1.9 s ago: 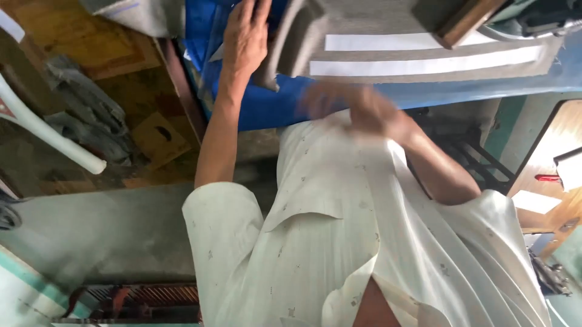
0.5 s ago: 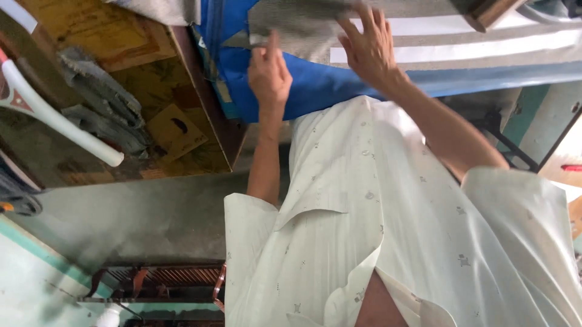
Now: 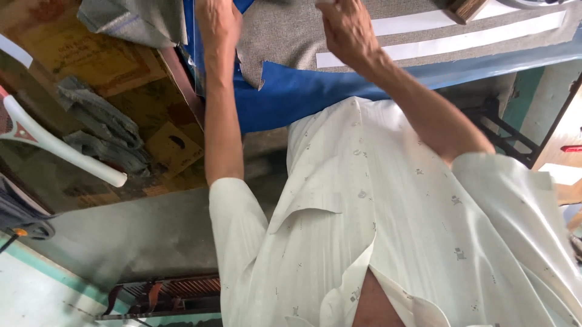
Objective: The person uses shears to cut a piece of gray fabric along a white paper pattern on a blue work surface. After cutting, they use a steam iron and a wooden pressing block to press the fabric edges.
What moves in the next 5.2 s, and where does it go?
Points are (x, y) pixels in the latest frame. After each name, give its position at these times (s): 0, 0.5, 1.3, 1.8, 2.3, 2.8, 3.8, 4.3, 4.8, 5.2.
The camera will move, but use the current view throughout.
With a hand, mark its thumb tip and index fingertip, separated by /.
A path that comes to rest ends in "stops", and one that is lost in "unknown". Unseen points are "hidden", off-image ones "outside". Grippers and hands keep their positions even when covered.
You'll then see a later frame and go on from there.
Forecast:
clear plastic ruler: (198, 45) (193, 27) outside (194, 48) (196, 54) (195, 53) (205, 50) stops
large gray fabric with white strips: (400, 32) (328, 52) stops
right hand: (335, 13)/(328, 9) (360, 72)/(357, 63) (390, 81)/(386, 75) (395, 84)/(393, 78) (389, 81)/(387, 75) stops

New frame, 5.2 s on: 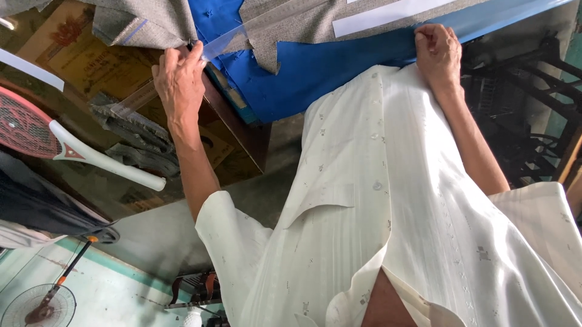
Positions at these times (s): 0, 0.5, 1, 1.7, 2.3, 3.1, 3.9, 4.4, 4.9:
clear plastic ruler: (216, 47) (217, 48) (218, 47) (216, 50) (234, 48) (209, 56) (92, 51) (134, 70) (134, 70)
left hand: (201, 63)/(199, 43) (202, 63)/(198, 44) (202, 62)/(198, 43) (200, 63)/(198, 45) (209, 61)/(206, 45) (196, 67)/(195, 50) (148, 118)/(131, 115) outside outside
right hand: (420, 35)/(418, 32) (421, 36)/(417, 33) (420, 35)/(417, 33) (419, 36)/(416, 32) (414, 38)/(414, 32) (416, 39)/(413, 38) (413, 40)/(412, 40) (419, 41)/(414, 42) (435, 51)/(428, 51)

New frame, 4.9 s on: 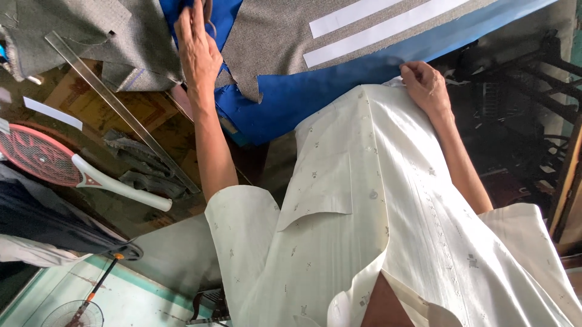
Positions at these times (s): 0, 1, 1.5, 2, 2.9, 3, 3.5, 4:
large tailor's shears: (207, 16) (202, 39) (224, 61) (302, 117) (320, 110) stops
left hand: (201, 32)/(197, 1) (216, 54)/(206, 58) (244, 82)/(244, 97) (312, 148)/(310, 161) (335, 131)/(336, 136) stops
right hand: (405, 68)/(400, 68) (410, 70)/(406, 70) (404, 70)/(401, 73) (359, 66)/(357, 59) (323, 37)/(319, 23) stops

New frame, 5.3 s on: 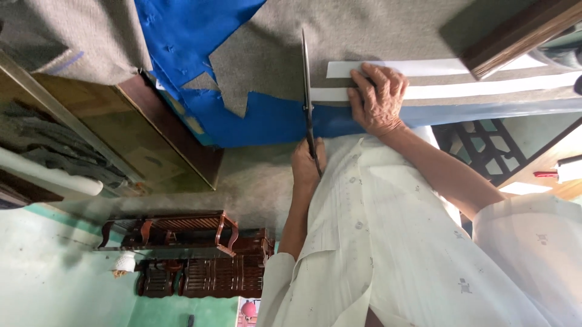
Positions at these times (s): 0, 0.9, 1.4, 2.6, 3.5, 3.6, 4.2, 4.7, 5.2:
large tailor's shears: (308, 105) (285, 116) (298, 114) (332, 112) (343, 110) (359, 97) (368, 78) (364, 76) (366, 73)
gray fabric offcut: (259, 59) (255, 57) hidden (385, 13) (396, 5) (396, 5) outside outside outside
left hand: (319, 138)/(316, 151) (302, 146)/(302, 146) (308, 151)/(306, 149) (328, 149)/(321, 155) (337, 149)/(331, 153) (352, 137)/(346, 146) (364, 121)/(361, 130) (359, 119)/(356, 129) (361, 114)/(351, 130)
right hand: (351, 89)/(353, 71) (297, 58)/(316, 38) unknown

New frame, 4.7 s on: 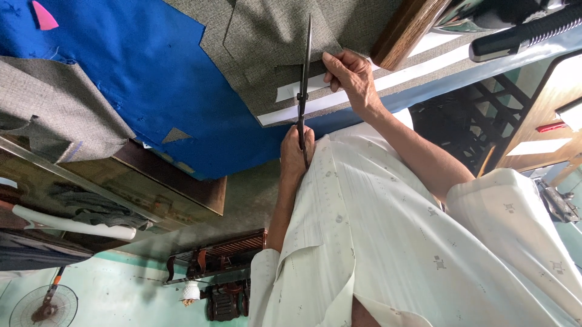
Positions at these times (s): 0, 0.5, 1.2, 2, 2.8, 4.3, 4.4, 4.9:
large tailor's shears: (303, 94) (301, 93) (273, 140) (191, 88) (233, 122) (276, 98) (277, 90) (274, 74)
gray fabric offcut: (280, 38) (279, 36) (264, 50) (264, 50) (264, 50) (269, 30) (269, 30) (264, 25)
left hand: (310, 133)/(311, 141) (308, 129)/(303, 144) (273, 172)/(271, 177) (150, 112)/(137, 109) (223, 151)/(213, 156) (286, 132)/(282, 145) (288, 125)/(286, 134) (283, 113)/(284, 129)
right hand: (326, 58)/(329, 71) (325, 58)/(327, 72) (310, 93)/(303, 94) (271, 108)/(272, 105) (287, 96)/(282, 97) (295, 65)/(293, 68) stops

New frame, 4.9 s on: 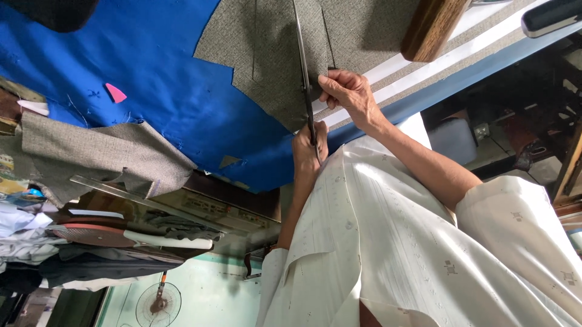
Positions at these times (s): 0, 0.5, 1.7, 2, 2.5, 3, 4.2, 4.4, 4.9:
large tailor's shears: (306, 86) (302, 131) (297, 122) (292, 104) (286, 87) (268, 129) (263, 96) (238, 118) (207, 119)
gray fabric offcut: (286, 45) (284, 48) (281, 50) (281, 44) (271, 48) (281, 71) stops
small gray fabric tab: hidden hidden hidden hidden hidden (329, 66) (334, 74) (340, 82) (379, 95)
left hand: (321, 123)/(324, 138) (315, 161)/(316, 162) (311, 152)/(315, 166) (310, 137)/(315, 147) (305, 122)/(308, 136) (275, 161)/(272, 166) (255, 133)/(238, 148) (246, 145)/(237, 157) (255, 135)/(245, 138)
right hand: (320, 78)/(320, 80) (307, 78)/(309, 90) (304, 77)/(307, 97) (302, 77)/(306, 96) (301, 76)/(304, 94) (332, 93)/(338, 110) (346, 100)/(356, 111) (356, 110)/(373, 122) (396, 118)/(402, 128)

